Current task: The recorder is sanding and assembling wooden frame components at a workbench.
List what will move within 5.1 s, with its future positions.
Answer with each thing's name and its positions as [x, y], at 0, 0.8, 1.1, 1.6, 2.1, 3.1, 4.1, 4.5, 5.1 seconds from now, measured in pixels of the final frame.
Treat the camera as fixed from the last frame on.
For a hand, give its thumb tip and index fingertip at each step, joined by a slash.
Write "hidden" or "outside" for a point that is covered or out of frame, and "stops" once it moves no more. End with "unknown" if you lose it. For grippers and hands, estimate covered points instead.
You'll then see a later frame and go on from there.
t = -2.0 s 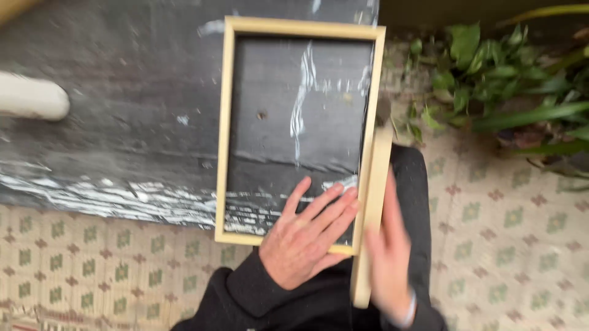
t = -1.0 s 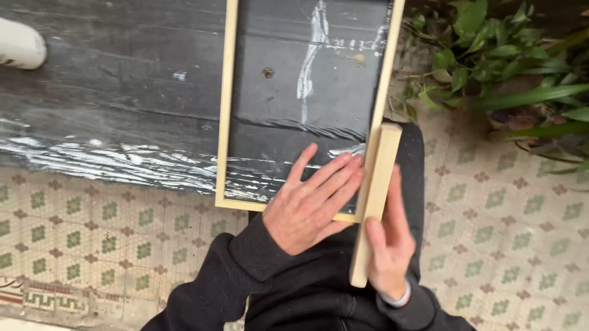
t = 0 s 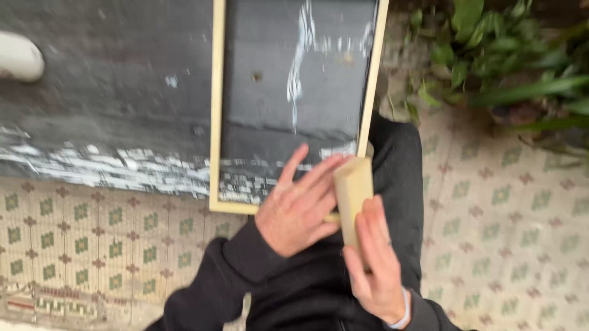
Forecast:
rectangular wooden frame: [295, 94] [295, 101] [293, 123] [304, 118] [289, 111] [247, 125] [257, 125] stops
wooden sanding block: [355, 213] [441, 177] [427, 204] [436, 208] [446, 205] [370, 219] [366, 191] [361, 229] [366, 92]
left hand: [344, 225]/[352, 172] [342, 230]/[343, 170] [347, 231]/[351, 209] [360, 135]/[352, 122] [301, 9]/outside [140, 121]/[128, 115] [335, 211]/[355, 170] [335, 211]/[350, 172] [334, 211]/[349, 175]
right hand: [358, 231]/[369, 196] [448, 180]/[457, 154] [433, 198]/[440, 175] [441, 205]/[450, 180] [452, 206]/[459, 178] [372, 228]/[382, 187] [365, 192]/[381, 151] [362, 214]/[377, 170] [370, 78]/[385, 42]

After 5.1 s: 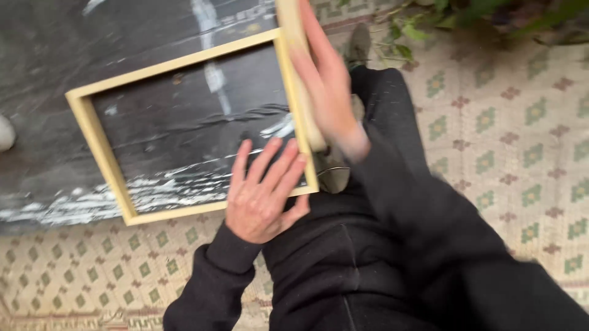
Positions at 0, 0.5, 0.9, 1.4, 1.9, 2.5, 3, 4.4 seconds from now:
rectangular wooden frame: [199, 134] [202, 132] [206, 142] [205, 137] [203, 137] [208, 133] [203, 135] [210, 121]
wooden sanding block: [300, 64] [294, 38] [288, 46] [286, 13] [295, 41] [296, 42] [308, 81] [374, 47]
right hand: [295, 50]/[302, 6] [290, 32]/outside [287, 46]/outside [283, 36]/outside [303, 59]/[303, 4] [289, 56]/outside [299, 91]/[317, 35] [344, 12]/outside

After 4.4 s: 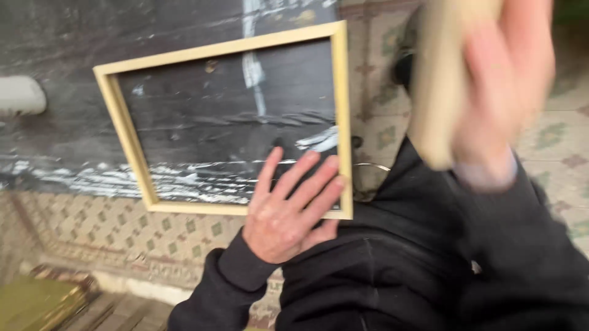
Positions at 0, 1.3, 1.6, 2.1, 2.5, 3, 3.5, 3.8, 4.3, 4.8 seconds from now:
rectangular wooden frame: [235, 129] [221, 129] [221, 127] [225, 138] [225, 139] [223, 137] [221, 139] [222, 136] [224, 137] [218, 134]
wooden sanding block: [446, 64] [356, 162] [356, 161] [349, 237] [355, 208] [350, 194] [338, 94] [344, 216] [349, 103] [339, 70]
right hand: [419, 14]/outside [353, 182]/[378, 116] [354, 179]/[384, 113] [348, 232]/[369, 166] [352, 197]/[380, 134] [347, 196]/[371, 139] [348, 136]/[345, 79] [343, 206]/[356, 159] [342, 101]/[367, 36] [329, 58]/outside

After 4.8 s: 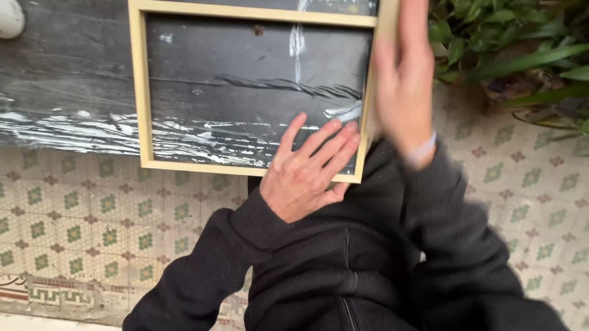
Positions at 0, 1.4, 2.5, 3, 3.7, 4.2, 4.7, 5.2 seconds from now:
rectangular wooden frame: [255, 89] [272, 100] [310, 66] [294, 50] [293, 59] [291, 54] [288, 59] [285, 50]
wooden sanding block: [382, 51] [435, 179] [429, 170] [373, 190] [375, 157] [373, 177] [376, 160] [368, 92]
left hand: [342, 190]/[357, 139] [359, 193]/[364, 142] [242, 36]/[232, 24] [220, 26]/[205, 4] [342, 187]/[370, 130] [343, 184]/[361, 128] [337, 182]/[353, 132] [333, 182]/[352, 131]
right hand: [383, 36]/outside [437, 177]/[446, 151] [441, 177]/[452, 139] [372, 204]/[386, 164] [378, 170]/[393, 128] [372, 173]/[392, 125] [370, 172]/[394, 126] [370, 85]/[392, 43]

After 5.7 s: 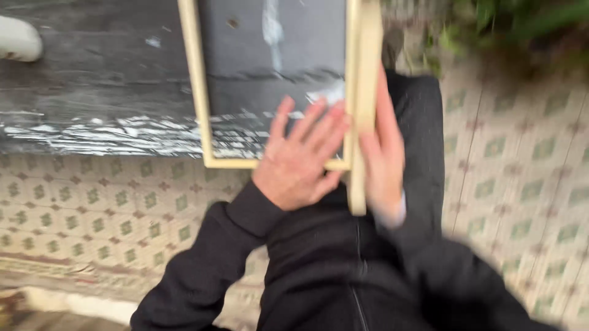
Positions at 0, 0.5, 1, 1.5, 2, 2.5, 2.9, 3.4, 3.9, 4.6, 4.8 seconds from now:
rectangular wooden frame: [274, 53] [275, 55] [278, 66] [279, 74] [274, 67] [276, 71] [275, 59] [274, 53] [275, 52] [276, 43] [278, 52]
wooden sanding block: [364, 106] [358, 165] [358, 114] [387, 69] [359, 110] [351, 187] [359, 190] [354, 130] [402, 168] [374, 151] [367, 155]
left hand: [341, 172]/[345, 117] [345, 172]/[346, 114] [345, 171]/[344, 116] [347, 173]/[348, 118] [348, 174]/[346, 118] [348, 175]/[346, 120] [342, 172]/[346, 115] [329, 167]/[334, 117] [331, 167]/[338, 112] [349, 167]/[350, 114] [349, 176]/[348, 116]
right hand: [364, 133]/[377, 83] [357, 176]/[379, 126] [355, 132]/[380, 75] [414, 113]/[394, 105] [369, 124]/[381, 78] [365, 181]/[369, 132] [357, 187]/[375, 136] [350, 152]/[364, 105] [397, 201]/[430, 163] [379, 161]/[386, 117] [367, 165]/[379, 121]

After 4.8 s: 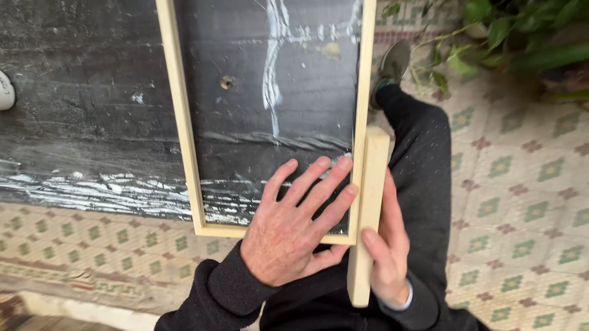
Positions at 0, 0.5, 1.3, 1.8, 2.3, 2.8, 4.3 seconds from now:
rectangular wooden frame: [271, 97] [270, 118] [286, 147] [280, 158] [276, 155] [285, 138] [285, 98]
wooden sanding block: [368, 216] [380, 43] [407, 58] [409, 3] outside outside [380, 189]
left hand: [348, 245]/[351, 183] [336, 260]/[344, 178] [338, 236]/[358, 199] [333, 227]/[353, 200] [332, 225]/[347, 198] [347, 252]/[354, 190] [349, 244]/[360, 155]
right hand: [368, 232]/[384, 172] [380, 40]/outside [421, 47]/outside [410, 5]/outside outside outside [374, 195]/[401, 139]

